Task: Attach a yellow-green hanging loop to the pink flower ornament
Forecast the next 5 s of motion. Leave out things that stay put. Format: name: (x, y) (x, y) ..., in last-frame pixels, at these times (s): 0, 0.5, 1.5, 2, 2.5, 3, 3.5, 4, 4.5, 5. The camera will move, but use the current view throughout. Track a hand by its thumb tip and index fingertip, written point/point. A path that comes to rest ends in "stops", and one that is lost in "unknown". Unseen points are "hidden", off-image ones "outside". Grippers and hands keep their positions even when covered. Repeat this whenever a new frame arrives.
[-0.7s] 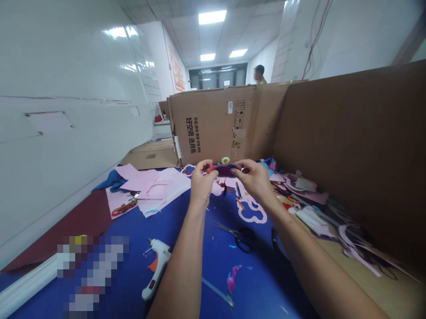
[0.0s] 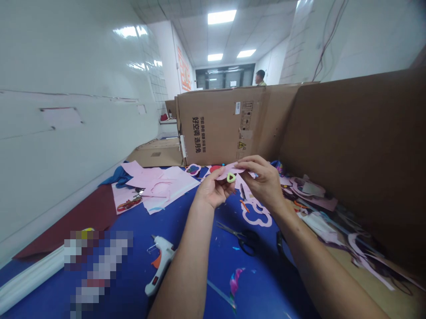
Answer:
pink flower ornament with yellow-green loop: (230, 171) (222, 165) (222, 171) (221, 171) (224, 175) (190, 178) (149, 182) (162, 191) (190, 194) (191, 199)
white hot glue gun: (165, 253) (165, 253) (165, 253) (165, 253) (165, 253) (165, 258) (170, 258) (219, 240) (246, 211) (230, 209)
left hand: (224, 167)/(226, 169) (223, 167)/(220, 164) (222, 166)/(221, 163) (222, 167)/(219, 163) (222, 170)/(221, 166) unknown
right hand: (241, 170)/(233, 168) (238, 165)/(237, 158) (237, 170)/(237, 159) (237, 170)/(237, 159) (231, 214)/(226, 209) (159, 284)/(147, 291) (157, 281)/(157, 296) (210, 265)/(219, 265) (235, 227)/(239, 224) (221, 210)/(224, 224)

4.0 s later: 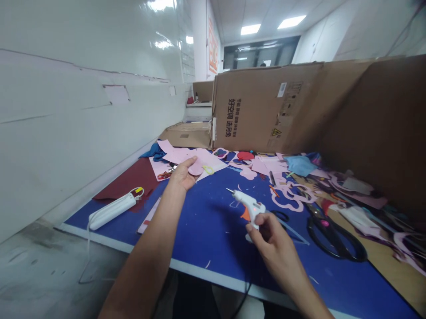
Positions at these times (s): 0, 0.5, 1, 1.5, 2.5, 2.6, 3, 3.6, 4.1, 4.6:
pink flower ornament with yellow-green loop: (200, 163) (223, 170) (223, 174) (223, 175) (226, 175) stops
white hot glue gun: (252, 208) (282, 188) (264, 185) stops
left hand: (197, 158)/(196, 153) (223, 165)/(221, 161) (222, 170)/(219, 164) (222, 171)/(220, 164) (224, 171)/(222, 165) stops
right hand: (246, 224)/(252, 226) (273, 198)/(274, 198) (258, 183)/(256, 197) (256, 188)/(262, 207) (255, 187)/(262, 207) (255, 188)/(258, 205) (255, 188)/(254, 200) (255, 189)/(257, 205) (255, 189)/(258, 204) (257, 187)/(258, 201)

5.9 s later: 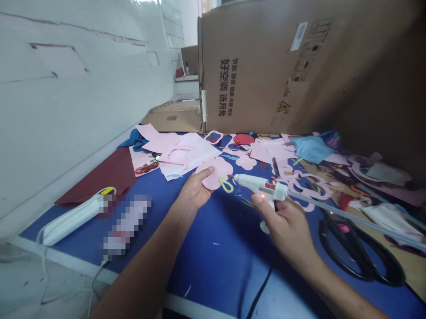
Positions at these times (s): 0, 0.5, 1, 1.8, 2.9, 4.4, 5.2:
pink flower ornament with yellow-green loop: (216, 172) (194, 163) (198, 161) (217, 171) (232, 185) (236, 196) (241, 168)
white hot glue gun: (265, 190) (259, 196) (221, 219) (219, 226) stops
left hand: (214, 168)/(214, 159) (194, 160)/(193, 153) (195, 158)/(194, 152) (214, 164)/(211, 155) (230, 180)/(237, 172) (240, 174)/(231, 180) (251, 149)/(234, 156)
right hand: (254, 193)/(251, 205) (251, 194)/(248, 209) (222, 231)/(219, 227) (240, 177)/(243, 167) (250, 185)/(244, 182) (244, 179)/(243, 171) (248, 149)/(246, 144)

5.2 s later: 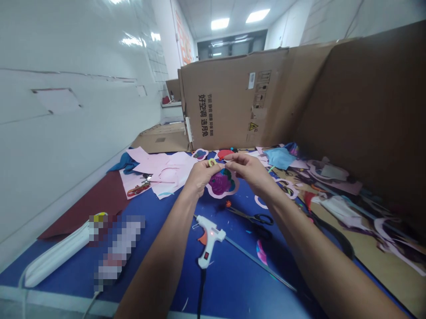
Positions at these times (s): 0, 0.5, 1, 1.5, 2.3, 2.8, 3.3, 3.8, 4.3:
pink flower ornament with yellow-green loop: (222, 181) (224, 177) (224, 175) (226, 176) (223, 171) (221, 170) (215, 165) (221, 168) (224, 171)
left hand: (228, 165)/(217, 171) (225, 158)/(220, 165) (224, 160)/(219, 163) (225, 161)/(222, 162) (220, 157)/(216, 160) (217, 155)/(213, 155) (213, 150)/(213, 156) (222, 154)/(219, 158) (227, 156)/(224, 160)
right hand: (225, 165)/(224, 161) (229, 161)/(229, 157) (230, 159)/(231, 156) (229, 158)/(229, 156) (239, 151)/(236, 155) (230, 155)/(234, 167) (237, 148)/(238, 158) (230, 154)/(232, 163) (229, 154)/(232, 156)

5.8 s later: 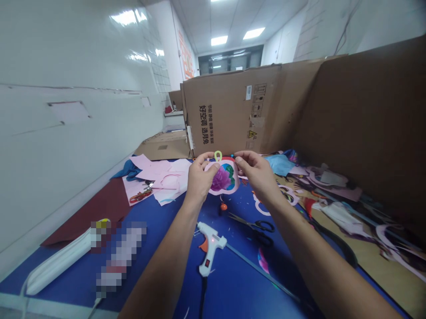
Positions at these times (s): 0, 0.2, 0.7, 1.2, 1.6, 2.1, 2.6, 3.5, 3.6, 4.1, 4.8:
pink flower ornament with yellow-green loop: (222, 175) (221, 175) (220, 181) (223, 182) (223, 206) (223, 206) (223, 206) (238, 185) (245, 182) (254, 179) (249, 187)
white hot glue gun: (212, 240) (212, 240) (212, 240) (212, 240) (212, 240) (212, 240) (212, 240) (212, 241) (212, 238) (182, 224) (174, 226)
left hand: (222, 164)/(216, 156) (221, 163)/(215, 155) (219, 160)/(214, 155) (209, 161)/(203, 155) (211, 159)/(212, 161) (214, 155)/(225, 161) (228, 161)/(222, 165) (214, 264)/(212, 261) (208, 264)/(210, 261) (173, 243)/(174, 244) (236, 173)/(230, 174)
right hand: (235, 158)/(234, 158) (231, 160)/(233, 167) (227, 163)/(231, 171) (229, 166)/(233, 173) (231, 171)/(234, 179) (232, 163)/(231, 164) (242, 166)/(243, 173) (249, 185)/(253, 176) (257, 183)/(262, 175) (263, 181)/(266, 175) (255, 185)/(257, 180)

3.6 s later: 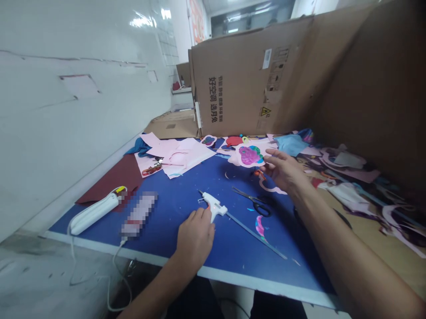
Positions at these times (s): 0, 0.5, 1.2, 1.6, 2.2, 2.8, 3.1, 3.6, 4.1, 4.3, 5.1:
pink flower ornament with yellow-green loop: (249, 156) (258, 153) (252, 158) (246, 168) (252, 176) (248, 180) (248, 179) (247, 178) (246, 177) (247, 177) (242, 183)
white hot glue gun: (214, 206) (187, 194) (180, 195) stops
left hand: (209, 225)/(211, 223) (179, 208)/(180, 209) (241, 147)/(235, 150) (243, 159)/(236, 157) (252, 163)/(243, 157) (249, 166)/(243, 160) (249, 164)/(241, 159) (248, 162)/(241, 158) (248, 160)/(243, 164) (249, 161)/(244, 165) (249, 163)/(245, 169)
right hand: (262, 159)/(268, 152) (268, 158)/(272, 152) (259, 160)/(262, 156) (256, 158)/(257, 155) (255, 160)/(257, 156) (253, 163)/(254, 160) (255, 161)/(256, 162) (253, 161)/(255, 169) (255, 161)/(255, 168) (254, 161)/(255, 169) (252, 164)/(255, 174)

